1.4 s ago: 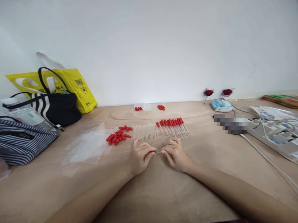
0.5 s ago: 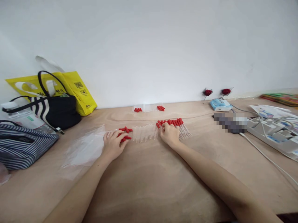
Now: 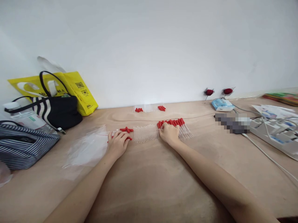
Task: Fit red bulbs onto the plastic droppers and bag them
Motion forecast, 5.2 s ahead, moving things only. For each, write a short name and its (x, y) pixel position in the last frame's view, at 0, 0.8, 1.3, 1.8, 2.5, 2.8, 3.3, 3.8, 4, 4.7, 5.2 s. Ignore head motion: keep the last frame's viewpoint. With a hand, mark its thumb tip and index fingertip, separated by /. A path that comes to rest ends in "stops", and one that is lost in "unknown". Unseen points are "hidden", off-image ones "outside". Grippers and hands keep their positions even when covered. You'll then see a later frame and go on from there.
red rubber bulb: (129, 138) (130, 137) (136, 139) (155, 153) (152, 148) (151, 149) (154, 155) (153, 151) (153, 153) (163, 124) (158, 126)
clear plastic dropper tube: hidden hidden (166, 150) (165, 152) (162, 147) (161, 150) (162, 154) (161, 151) (162, 153) (166, 130) (163, 132)
left hand: (128, 138)/(130, 138) (130, 138)/(132, 137) (137, 141)/(138, 140) (155, 154)/(158, 151) (153, 149)/(155, 148) (154, 149)/(155, 149) (156, 155)/(158, 156) (157, 154)/(157, 153) (156, 153)/(157, 154) (130, 140)/(129, 138) (130, 139)/(126, 138)
right hand: (161, 129)/(163, 129) (160, 129)/(161, 129) (172, 150)/(173, 150) (170, 153)/(168, 153) (167, 150)/(163, 149) (165, 154)/(161, 152) (166, 153)/(163, 155) (164, 152)/(162, 154) (165, 155)/(163, 154) (168, 129)/(168, 129) (164, 130)/(166, 130)

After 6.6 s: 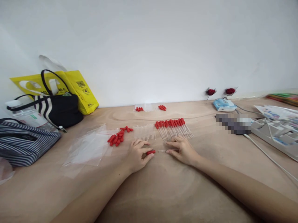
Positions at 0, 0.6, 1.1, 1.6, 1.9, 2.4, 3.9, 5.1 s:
red rubber bulb: (150, 152) (152, 147) (153, 147) (154, 152) (154, 155) (152, 153) hidden hidden
red rubber bulb: hidden hidden hidden hidden hidden hidden (130, 135) (153, 152)
left hand: (153, 154)/(154, 150) (152, 149)/(155, 145) (152, 149)/(155, 147) (154, 153)/(156, 156) (156, 156)/(158, 157) (153, 154)/(155, 154) (131, 138)/(130, 139) (153, 153)/(155, 150)
right hand: (168, 151)/(166, 146) (167, 149)/(165, 149) (164, 153)/(161, 152) (166, 154)/(162, 155) (164, 155)/(161, 156) (163, 156)/(159, 155) (154, 131)/(158, 133) (168, 153)/(165, 152)

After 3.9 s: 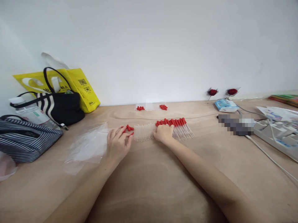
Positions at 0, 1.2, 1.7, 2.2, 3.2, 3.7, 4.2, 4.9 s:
red rubber bulb: (131, 134) (153, 151) (153, 148) (153, 150) (155, 151) (163, 123) (157, 126) hidden
clear plastic dropper tube: hidden (163, 152) (162, 149) (161, 152) (161, 152) (166, 129) (160, 131) hidden
red rubber bulb: hidden hidden hidden hidden hidden hidden (123, 136) (145, 142)
left hand: (131, 137)/(131, 138) (154, 152)/(156, 149) (153, 149)/(156, 147) (153, 151)/(156, 153) (153, 151)/(157, 146) (130, 139)/(127, 132) (126, 136)/(123, 133) (142, 142)/(141, 143)
right hand: (155, 130)/(158, 132) (168, 152)/(166, 151) (167, 150)/(166, 150) (166, 155)/(162, 155) (165, 152)/(164, 152) (167, 128)/(167, 127) (160, 129)/(161, 130) (164, 133)/(163, 133)

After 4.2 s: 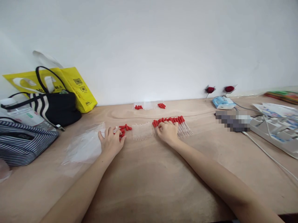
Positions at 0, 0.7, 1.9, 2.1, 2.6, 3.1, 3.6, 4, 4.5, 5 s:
red rubber bulb: (121, 136) (143, 141) (151, 146) (151, 145) (150, 149) (152, 153) (152, 151) (157, 123) (153, 125) hidden
clear plastic dropper tube: hidden hidden (160, 146) (159, 146) (159, 150) (159, 152) (157, 152) (161, 129) (157, 130) hidden
left hand: (124, 136)/(121, 133) (141, 142)/(140, 142) (151, 147)/(154, 146) (151, 147)/(153, 146) (151, 150)/(153, 152) (154, 154)/(155, 155) (151, 150)/(154, 151) (132, 138)/(131, 129) (126, 133)/(124, 131) (130, 129)/(132, 129)
right hand: (158, 128)/(159, 129) (162, 132)/(162, 132) (167, 147)/(166, 149) (165, 149)/(163, 150) (164, 152)/(162, 152) (163, 152)/(162, 154) (160, 154)/(160, 156) (162, 129)/(161, 129) (159, 127)/(160, 128) (153, 131)/(154, 132)

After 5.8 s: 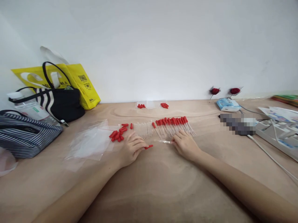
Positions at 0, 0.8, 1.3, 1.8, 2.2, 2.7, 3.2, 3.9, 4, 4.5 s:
red rubber bulb: (149, 147) (152, 144) (154, 146) (153, 145) (154, 150) (155, 151) (152, 150) (155, 124) (155, 124) hidden
clear plastic dropper tube: (164, 142) (166, 146) (162, 147) (160, 147) (161, 150) (160, 151) (160, 150) (158, 130) (158, 129) hidden
left hand: (142, 145)/(147, 147) (151, 146)/(154, 146) (153, 148)/(158, 145) (154, 146)/(156, 146) (155, 150)/(158, 152) (156, 151)/(158, 153) (154, 150)/(155, 152) (128, 135)/(123, 131) (126, 135)/(122, 132) (130, 129)/(127, 127)
right hand: (171, 141)/(173, 143) (171, 147)/(169, 148) (168, 149)/(166, 149) (166, 151)/(163, 150) (168, 151)/(163, 151) (163, 152)/(161, 153) (163, 151)/(161, 151) (159, 129)/(160, 128) (158, 129)/(159, 128) (153, 126)/(154, 128)

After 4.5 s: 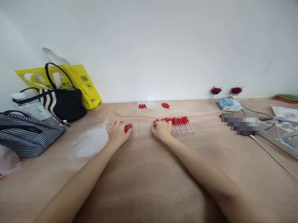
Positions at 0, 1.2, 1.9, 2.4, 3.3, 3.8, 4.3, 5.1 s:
red rubber bulb: (128, 128) (150, 151) (153, 146) (151, 145) (154, 154) (155, 135) (158, 121) hidden
clear plastic dropper tube: hidden (169, 149) (164, 144) (160, 147) (162, 154) (162, 142) (161, 128) hidden
left hand: (131, 129)/(128, 127) (149, 153)/(151, 147) (154, 146)/(156, 146) (154, 146)/(156, 147) (159, 154)/(159, 155) (150, 142)/(149, 132) (125, 136)/(123, 134) (124, 138)/(124, 136)
right hand: (154, 126)/(155, 128) (176, 150)/(178, 147) (171, 146)/(167, 145) (166, 151)/(163, 151) (165, 154)/(164, 158) (167, 145)/(165, 148) (161, 127)/(161, 128) (150, 128)/(152, 129)

